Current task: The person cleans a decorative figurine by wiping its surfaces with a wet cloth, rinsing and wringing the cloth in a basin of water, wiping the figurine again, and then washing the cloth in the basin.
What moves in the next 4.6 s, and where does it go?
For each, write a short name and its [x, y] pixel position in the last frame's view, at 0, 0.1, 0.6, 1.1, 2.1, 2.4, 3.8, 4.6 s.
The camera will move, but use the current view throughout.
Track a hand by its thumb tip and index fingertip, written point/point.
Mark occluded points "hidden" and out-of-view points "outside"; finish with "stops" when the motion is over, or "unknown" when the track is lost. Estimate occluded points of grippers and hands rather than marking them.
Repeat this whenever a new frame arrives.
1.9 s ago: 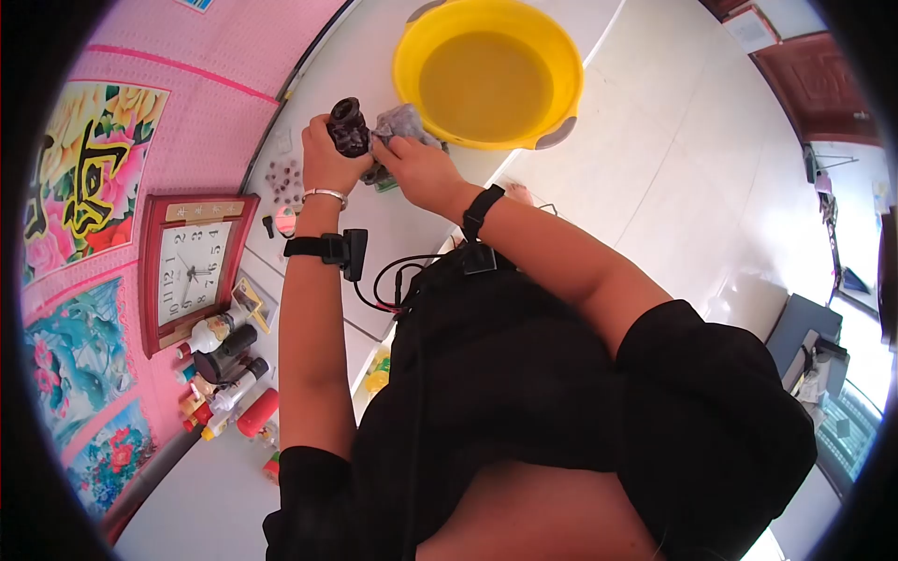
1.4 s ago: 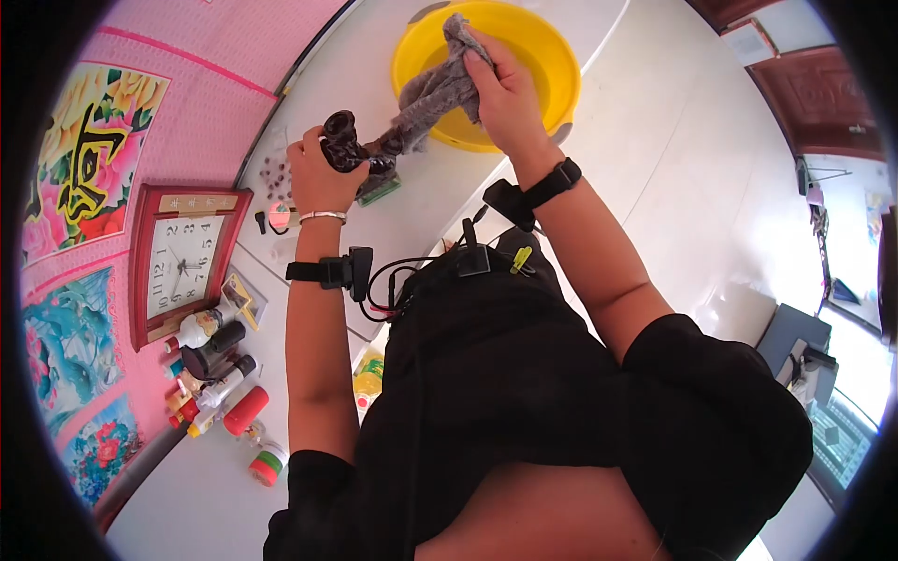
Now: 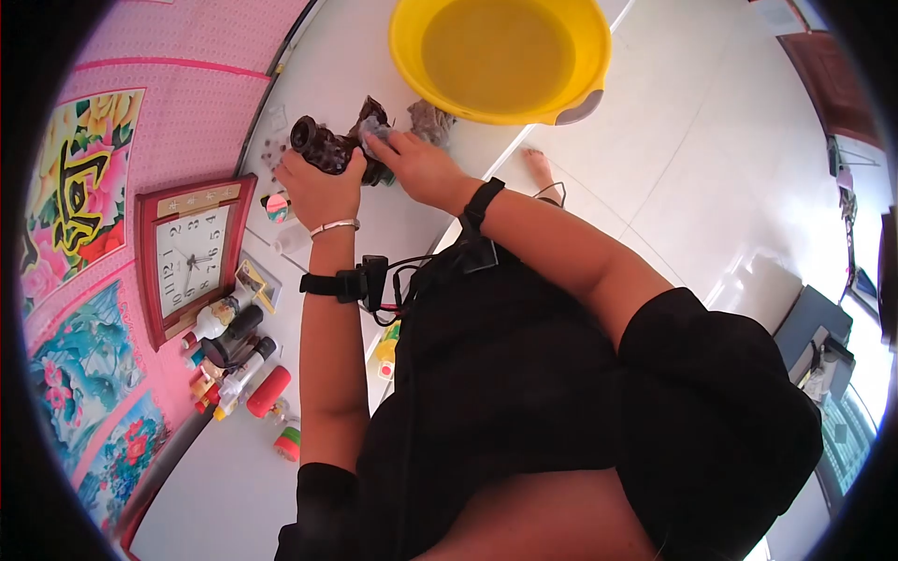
dark brown ceramic figurine with green base: [341, 147] [344, 146] [349, 166] [318, 176] [275, 209] [314, 195] [858, 228] [878, 225]
gray cleaning cloth: [414, 125] [421, 126] [431, 129] [436, 125] [502, 47] [502, 47] [502, 47] hidden
left hand: [359, 153]/[299, 151] [357, 153]/[299, 151] [360, 189]/[312, 167] [337, 211]/[280, 205] [304, 233]/[227, 239] [339, 219]/[261, 204] [850, 227]/[869, 222] unknown
right hand: [397, 165]/[370, 140] [409, 165]/[389, 140] [409, 136]/[421, 118] [387, 144]/[386, 104] [366, 174]/[324, 107] [387, 187]/[365, 141] [831, 229]/[832, 225] [862, 222]/[861, 221]

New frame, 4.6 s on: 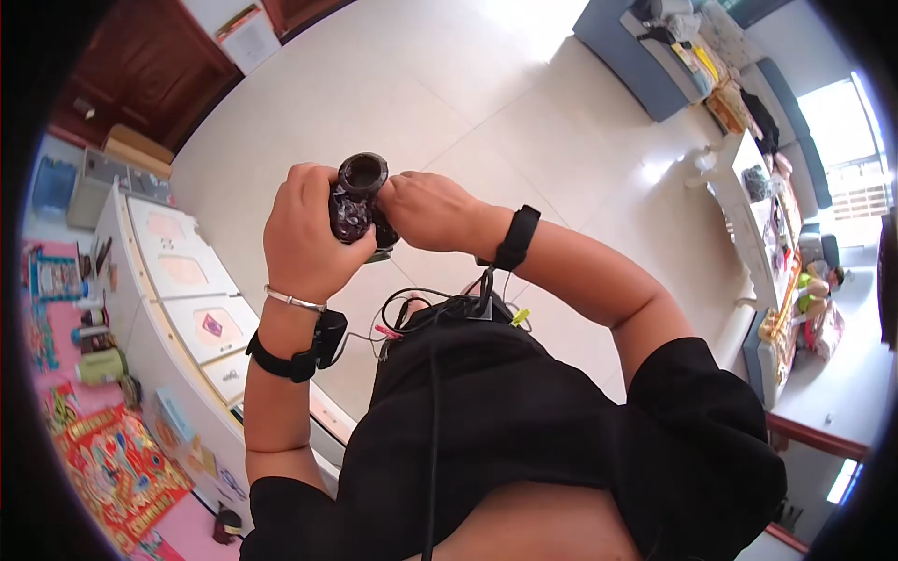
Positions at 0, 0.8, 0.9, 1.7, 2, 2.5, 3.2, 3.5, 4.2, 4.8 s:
dark brown ceramic figurine with green base: [361, 210] outside outside outside outside outside outside outside outside outside
left hand: [362, 223]/[335, 181] outside outside outside outside outside outside outside outside outside
right hand: [392, 209]/[394, 201] outside outside outside outside outside outside outside outside outside

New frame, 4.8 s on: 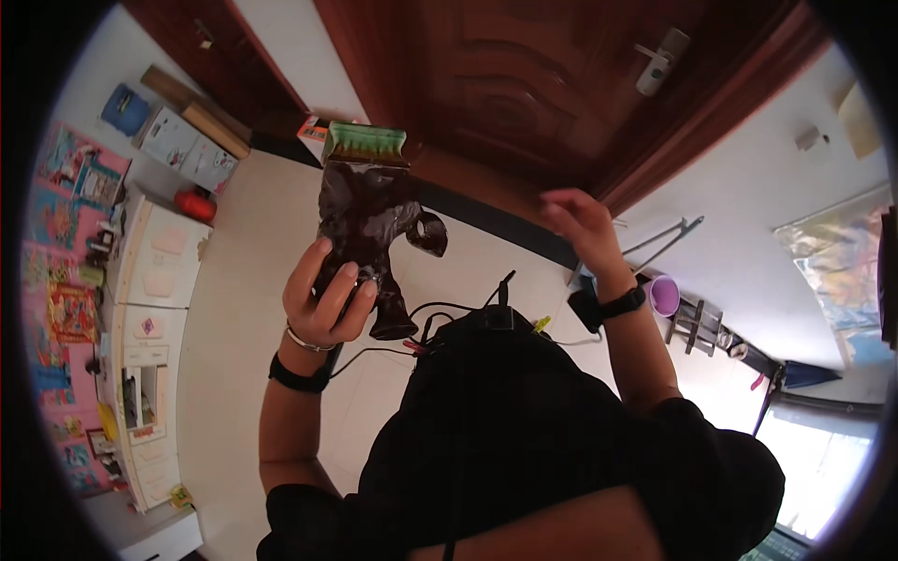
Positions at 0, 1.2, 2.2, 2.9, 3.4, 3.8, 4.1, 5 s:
dark brown ceramic figurine with green base: [365, 224] [267, 487] [164, 488] [143, 496] [125, 485] [114, 476] [110, 463] [111, 446]
left hand: [363, 274]/[366, 280] [266, 491]/[257, 519] [157, 485]/[153, 501] [137, 492]/[135, 503] [120, 482]/[118, 492] [111, 474]/[109, 482] [106, 462]/[104, 468] [108, 445]/[106, 450]
right hand: [551, 210]/[545, 198] [233, 251]/[238, 254] [123, 326]/[126, 326] [105, 391]/[107, 388] [101, 407]/[102, 404] [101, 423]/[102, 419] [107, 426]/[107, 422] [116, 424]/[116, 422]

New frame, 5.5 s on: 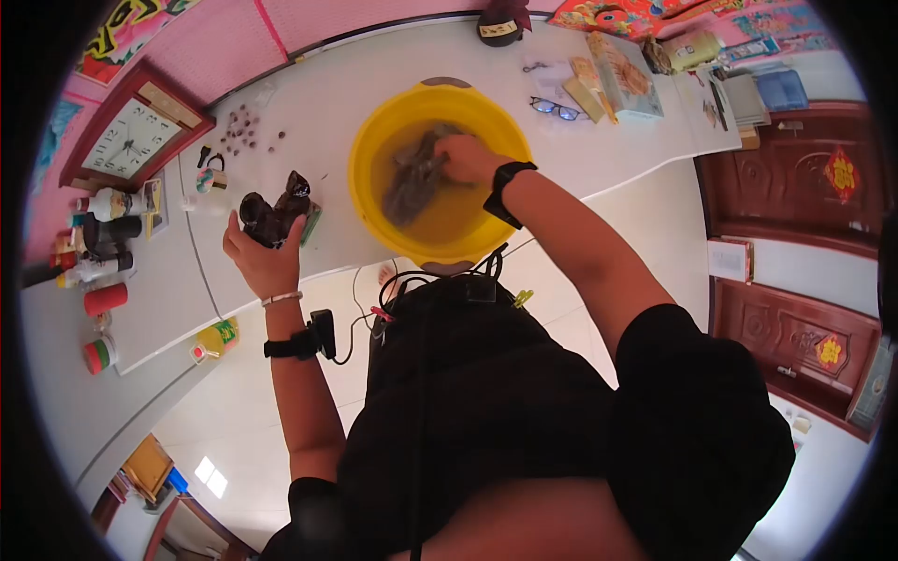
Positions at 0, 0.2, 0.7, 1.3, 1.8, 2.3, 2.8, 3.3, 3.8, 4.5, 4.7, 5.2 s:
gray cleaning cloth: [417, 175] [442, 156] [450, 160] [447, 182] [439, 170] [440, 173] [441, 175] [442, 178] [413, 155] [444, 162] [451, 145] [474, 146]
left hand: [301, 219]/[235, 211] [282, 227]/[215, 225] [425, 134]/[455, 141] [458, 176]/[469, 169] [448, 187]/[452, 171] [454, 209]/[452, 187] [449, 192]/[448, 175] [447, 194]/[433, 156] [431, 183]/[393, 145] [381, 105]/[389, 90] [395, 66]/[398, 54] outside
right hand: [445, 170]/[437, 157] [462, 153]/[458, 140] [478, 154]/[473, 139] [444, 143]/[436, 147] [459, 186]/[430, 143] [444, 192]/[440, 176] [451, 193]/[448, 183] [443, 192]/[435, 157] [449, 140]/[447, 140] [454, 121]/[469, 111] [449, 135]/[458, 118] [516, 40]/[455, 60]

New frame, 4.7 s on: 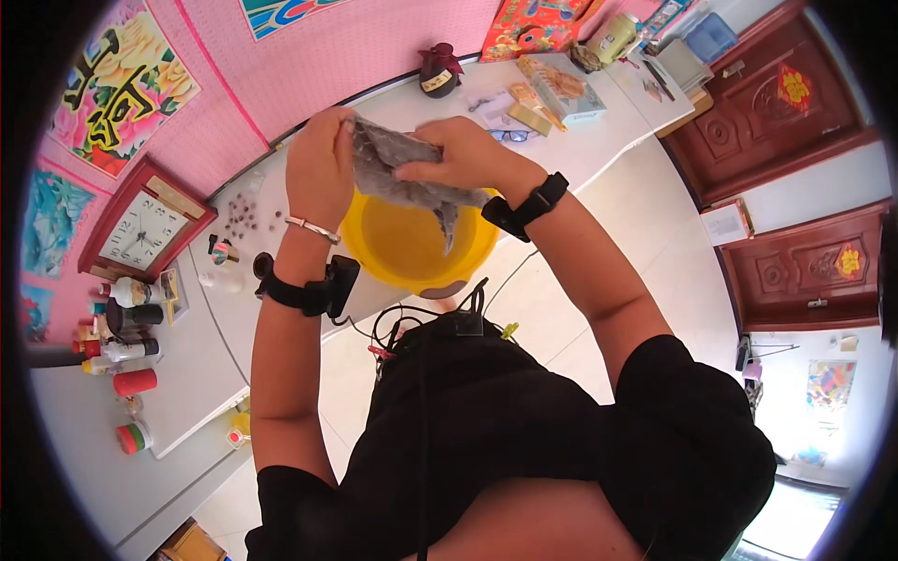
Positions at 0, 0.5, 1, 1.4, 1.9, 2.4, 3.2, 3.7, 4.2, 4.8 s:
dark brown ceramic figurine with green base: [267, 272] [267, 272] [267, 272] [267, 272] [267, 272] [275, 270] [270, 283] [279, 313] [271, 308] [261, 298]
gray cleaning cloth: [404, 171] [414, 161] [416, 170] [361, 217] [354, 221] [300, 289] [329, 216] [298, 256] [301, 260] [310, 229]
left hand: [348, 122]/[349, 114] [360, 59]/[366, 46] [325, 163]/[378, 124] [341, 209]/[348, 182] [283, 290]/[225, 276] [291, 288]/[262, 277] [290, 300]/[253, 283] [326, 336]/[295, 306] [313, 341]/[305, 319] [308, 330]/[283, 317]
right hand: [400, 163]/[406, 152] [419, 80]/[384, 106] [383, 152]/[369, 137] [360, 177]/[340, 172] [369, 235]/[349, 204] [293, 324]/[277, 297] [319, 241]/[318, 231] [289, 286]/[277, 272] [289, 288]/[282, 268] [299, 256]/[281, 222]

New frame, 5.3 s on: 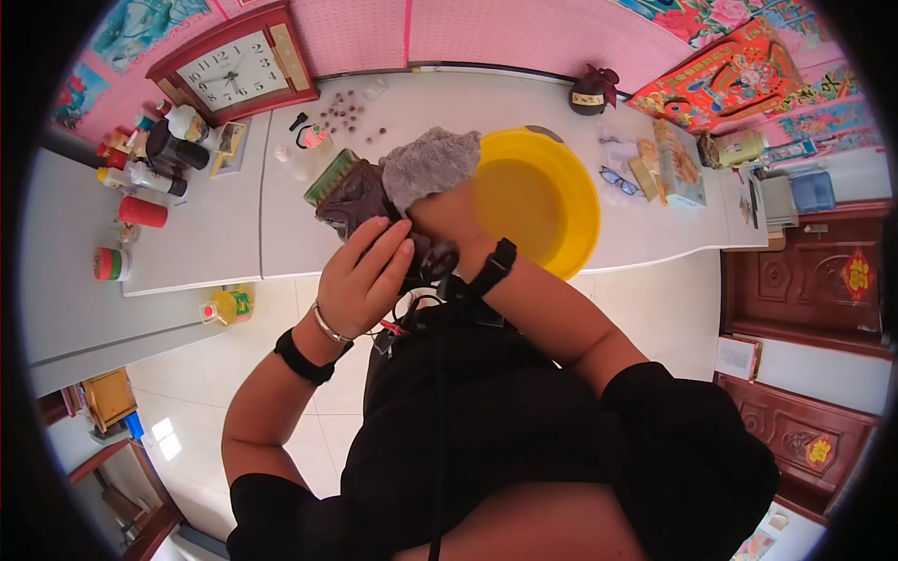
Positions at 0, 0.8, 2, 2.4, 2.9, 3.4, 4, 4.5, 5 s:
dark brown ceramic figurine with green base: [370, 213] [363, 200] [347, 187] [366, 202] [327, 205] [333, 207] [324, 214] [331, 222] [321, 223]
gray cleaning cloth: [428, 165] [437, 170] [433, 175] [440, 166] [426, 169] [410, 171] [416, 178] stops
left hand: [397, 266]/[405, 243] [406, 258]/[409, 235] [380, 253]/[379, 239] [421, 276]/[402, 246] [350, 240]/[275, 210] [364, 247]/[290, 211] [331, 237]/[261, 200] [343, 248]/[268, 213] [297, 242]/[245, 198]
right hand: [395, 181]/[398, 167] [406, 188]/[410, 172] [381, 184]/[382, 149] [422, 142]/[406, 132] [407, 189]/[400, 173] [386, 180]/[375, 152] [388, 179]/[373, 155] [408, 158]/[379, 149] [380, 213]/[361, 172]

